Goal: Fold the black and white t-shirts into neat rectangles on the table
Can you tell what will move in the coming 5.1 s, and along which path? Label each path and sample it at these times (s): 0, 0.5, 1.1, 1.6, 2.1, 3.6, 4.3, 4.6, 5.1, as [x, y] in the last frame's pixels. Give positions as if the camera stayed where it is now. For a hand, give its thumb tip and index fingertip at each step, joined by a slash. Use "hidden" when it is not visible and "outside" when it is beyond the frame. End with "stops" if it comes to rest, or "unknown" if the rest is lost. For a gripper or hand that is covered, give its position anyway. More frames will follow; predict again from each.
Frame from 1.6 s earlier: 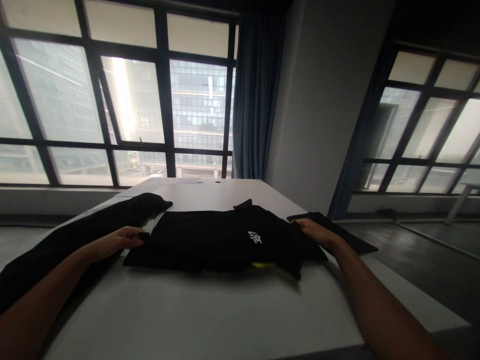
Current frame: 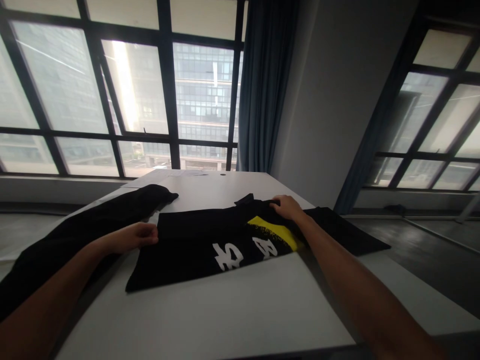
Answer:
black t-shirt with white and yellow print: [221, 241] [224, 238] [216, 244] [217, 241] [221, 231] [205, 216] [240, 234] [242, 235] [242, 245]
left hand: [160, 242]/[152, 245] [190, 253]/[194, 237] [181, 215]/[180, 213] [177, 207]/[179, 205] [168, 221]/[174, 220] [181, 233]/[181, 224] [217, 255]/[229, 252] [212, 257]/[221, 254] [209, 273]/[218, 269]
right hand: [270, 209]/[270, 207] [265, 231]/[269, 221] [253, 206]/[254, 202] [252, 200]/[250, 195] [274, 222]/[267, 215] [237, 196]/[244, 191] [268, 232]/[255, 224] [273, 250]/[255, 239] [274, 254]/[263, 253]

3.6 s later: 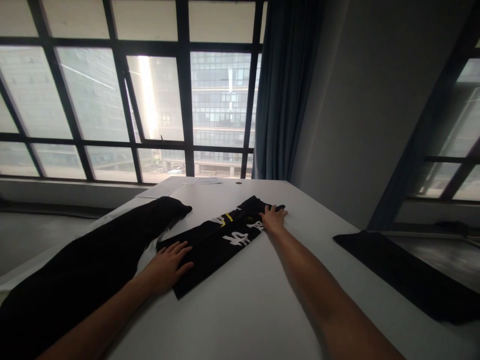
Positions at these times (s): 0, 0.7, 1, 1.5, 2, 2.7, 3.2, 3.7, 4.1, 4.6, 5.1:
black t-shirt with white and yellow print: [221, 238] [271, 279] [275, 282] [281, 306] [287, 300] [272, 279] [270, 300] [243, 271] [238, 263] [234, 262] [245, 268]
left hand: [193, 263]/[193, 248] [242, 316]/[257, 308] [233, 312]/[245, 306] [230, 341]/[242, 334] [251, 303]/[245, 298] [222, 302]/[247, 289] [230, 310]/[236, 309] [218, 249]/[209, 235] [213, 252]/[208, 232] [236, 279]/[230, 257] [233, 279]/[234, 256]
right hand: [258, 214]/[266, 207] [304, 270]/[284, 255] [316, 302]/[288, 280] [323, 317]/[304, 309] [314, 298]/[310, 294] [313, 291]/[291, 272] [305, 302]/[293, 296] unknown

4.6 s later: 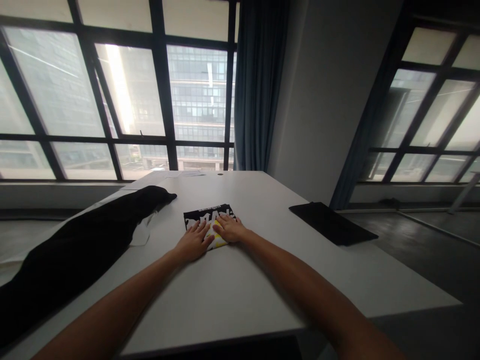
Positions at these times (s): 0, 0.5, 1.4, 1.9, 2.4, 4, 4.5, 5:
black t-shirt with white and yellow print: [211, 225] [220, 227] [266, 205] [282, 197] stops
black t-shirt with pink lettering: [81, 245] [81, 245] [81, 245] [81, 245] [70, 254] [209, 236] [213, 246] [222, 240]
left hand: [214, 236]/[210, 225] [211, 236]/[213, 224] [205, 224]/[206, 222] [201, 222]/[199, 222] [142, 206]/[140, 204] unknown

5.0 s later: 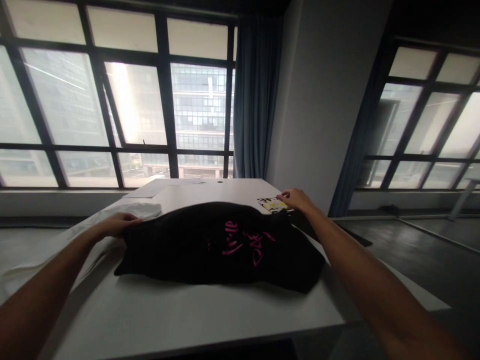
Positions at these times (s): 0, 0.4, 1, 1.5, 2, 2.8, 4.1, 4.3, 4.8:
black t-shirt with pink lettering: [221, 245] [220, 251] [219, 251] [216, 241] [210, 234] [216, 237] [212, 220] [216, 220] [211, 234]
left hand: [146, 218]/[139, 225] [162, 251]/[165, 242] [164, 243]/[165, 236] [149, 207]/[144, 215] unknown
right hand: [277, 196]/[281, 196] [274, 235]/[267, 226] [261, 221]/[260, 213] [255, 207]/[257, 208] [247, 190]/[249, 188] [254, 210]/[254, 201] [238, 220]/[238, 218] [242, 233]/[239, 224] [269, 251]/[261, 247]

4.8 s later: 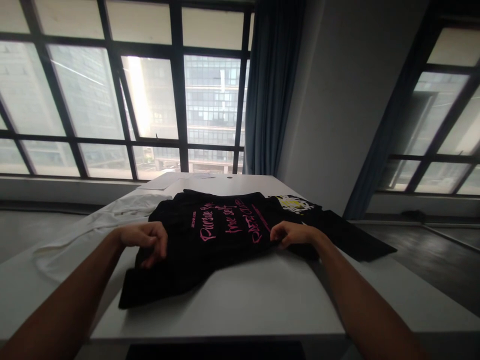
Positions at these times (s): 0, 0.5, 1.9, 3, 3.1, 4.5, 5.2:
left hand: [162, 242]/[165, 255] [184, 242]/[188, 231] [190, 228]/[187, 237] [212, 180]/[209, 172] [213, 182]/[210, 173] [123, 291]/[143, 284] [148, 246]/[151, 247]
right hand: [280, 249]/[271, 244] [294, 237]/[294, 227] unknown

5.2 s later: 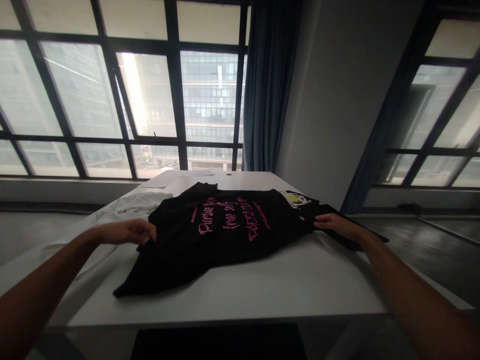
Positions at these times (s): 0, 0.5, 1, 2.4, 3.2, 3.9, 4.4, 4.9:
black t-shirt with pink lettering: [227, 224] [227, 214] [236, 232] [235, 225] [234, 225] [231, 223] [232, 227] [228, 230]
left hand: [153, 240]/[156, 241] [168, 227]/[168, 216] [155, 246]/[171, 232] unknown
right hand: [310, 222]/[313, 229] [297, 221]/[294, 211] [320, 236]/[313, 223] [291, 218]/[292, 213] [308, 211]/[308, 211] [295, 230]/[296, 229] [292, 223]/[290, 217] [293, 216]/[291, 215]

